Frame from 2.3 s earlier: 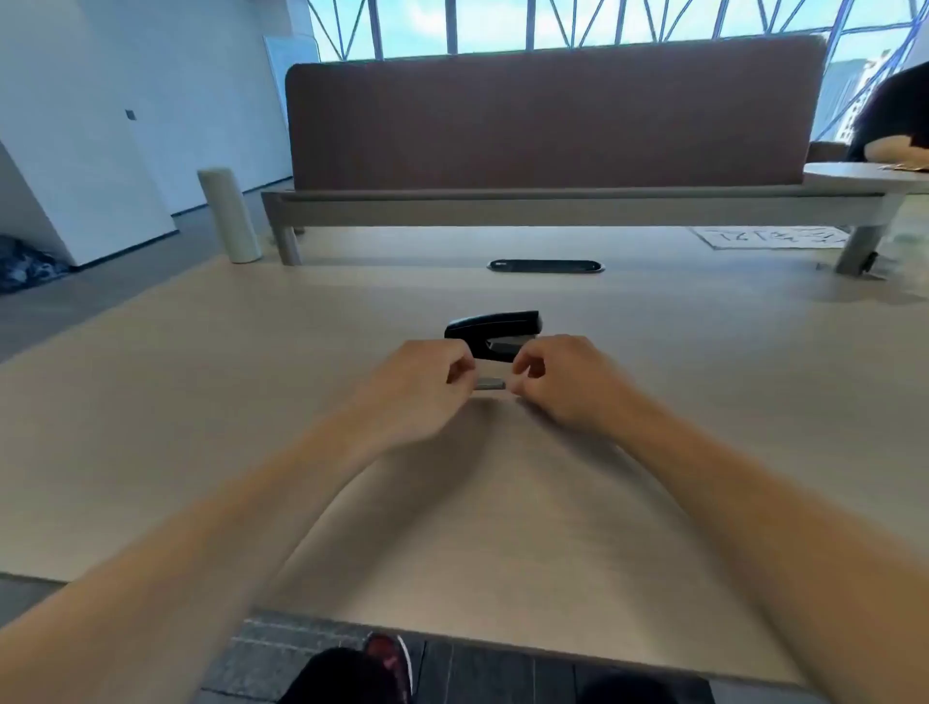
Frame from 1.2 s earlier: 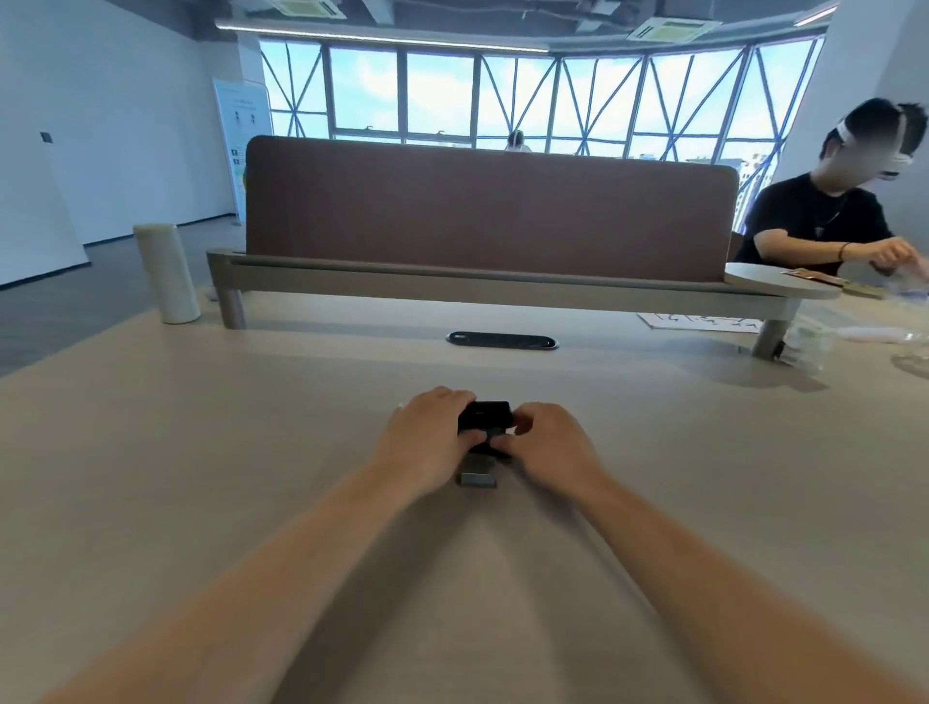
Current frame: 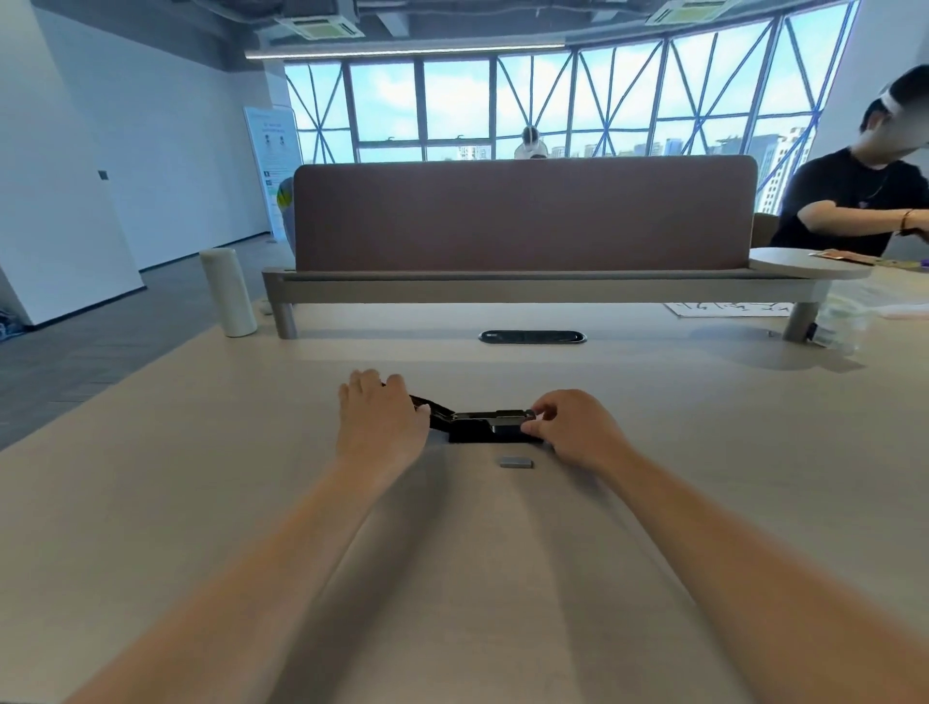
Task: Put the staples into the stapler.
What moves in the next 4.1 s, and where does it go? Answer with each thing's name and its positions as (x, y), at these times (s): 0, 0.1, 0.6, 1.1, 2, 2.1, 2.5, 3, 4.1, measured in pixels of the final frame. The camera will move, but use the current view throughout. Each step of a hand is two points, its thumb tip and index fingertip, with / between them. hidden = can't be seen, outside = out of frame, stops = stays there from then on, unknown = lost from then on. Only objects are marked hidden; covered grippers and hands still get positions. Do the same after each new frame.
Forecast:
black stapler: (479, 427) (483, 427) (483, 431) (497, 426) stops
silver strip of staples: (515, 463) (515, 463) (514, 465) (509, 403) (502, 412) stops
left hand: (420, 402)/(395, 384) (430, 402)/(415, 378) (481, 432)/(480, 415) (484, 404)/(488, 380) (492, 410)/(487, 407) (491, 407)/(483, 407) (494, 410)/(484, 421) (486, 401)/(485, 413) (486, 403)/(481, 414)
right hand: (522, 423)/(531, 416) (525, 427)/(540, 408) (524, 463)/(523, 460) (517, 401)/(516, 401) (516, 407)/(521, 414) (519, 405)/(525, 415) (518, 408)/(530, 430) (516, 407)/(521, 422) (512, 408)/(519, 422)

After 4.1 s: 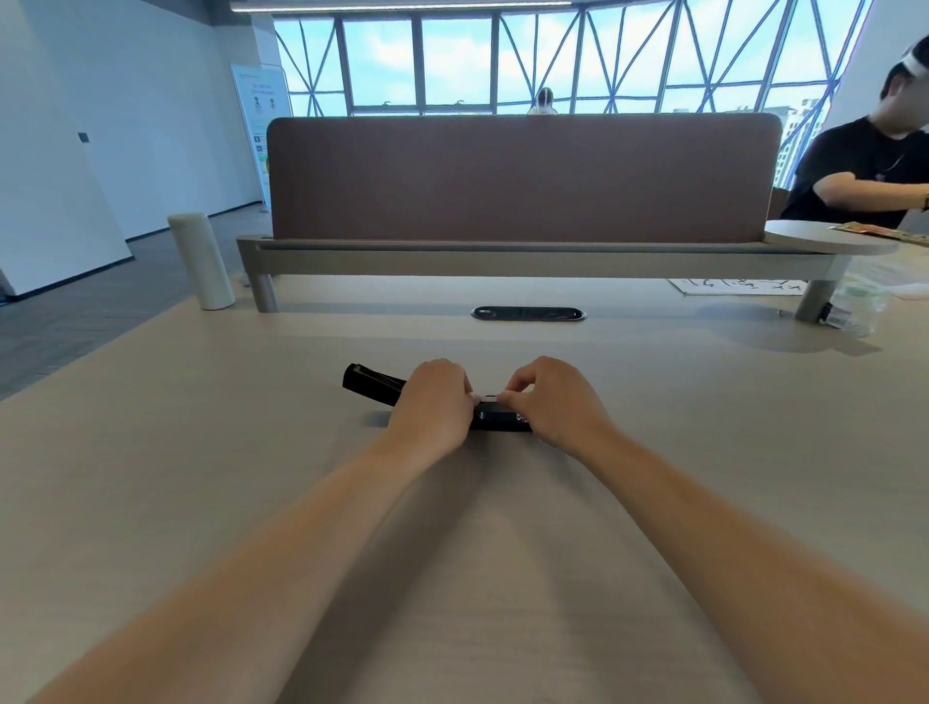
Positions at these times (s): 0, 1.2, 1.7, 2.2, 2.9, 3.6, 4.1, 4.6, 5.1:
left hand: (474, 386)/(468, 398) (483, 385)/(484, 378) (483, 388)/(481, 388) (473, 383)/(478, 391) (472, 386)/(474, 394) (485, 387)/(489, 380) stops
right hand: (502, 392)/(509, 407) (511, 392)/(512, 392) (508, 391)/(510, 389) (514, 384)/(509, 389) (511, 389)/(524, 413) (516, 382)/(524, 395) (504, 388)/(502, 392) stops

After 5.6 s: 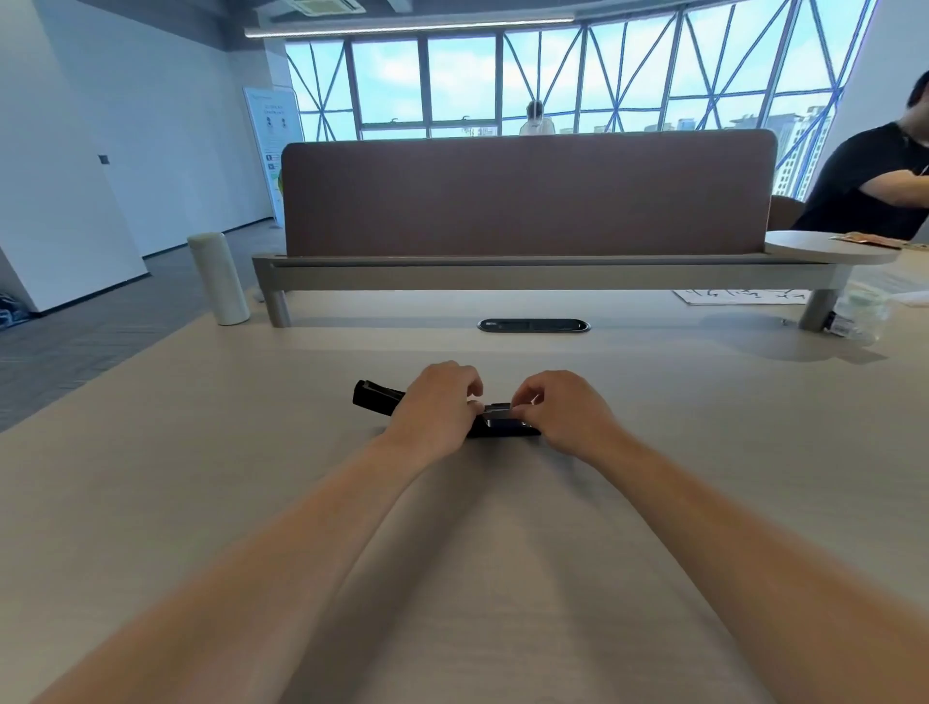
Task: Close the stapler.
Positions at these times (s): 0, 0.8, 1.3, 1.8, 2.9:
black stapler: (488, 422) (487, 422) (513, 417) (456, 429) (300, 342)
left hand: (480, 396)/(477, 389) (470, 355)/(477, 311) (509, 418)/(520, 390) (423, 431)/(423, 408) (266, 350)/(278, 344)
right hand: (518, 405)/(512, 410) (517, 425)/(523, 414) (524, 430)/(536, 432) (487, 435)/(498, 430) (332, 348)/(338, 351)

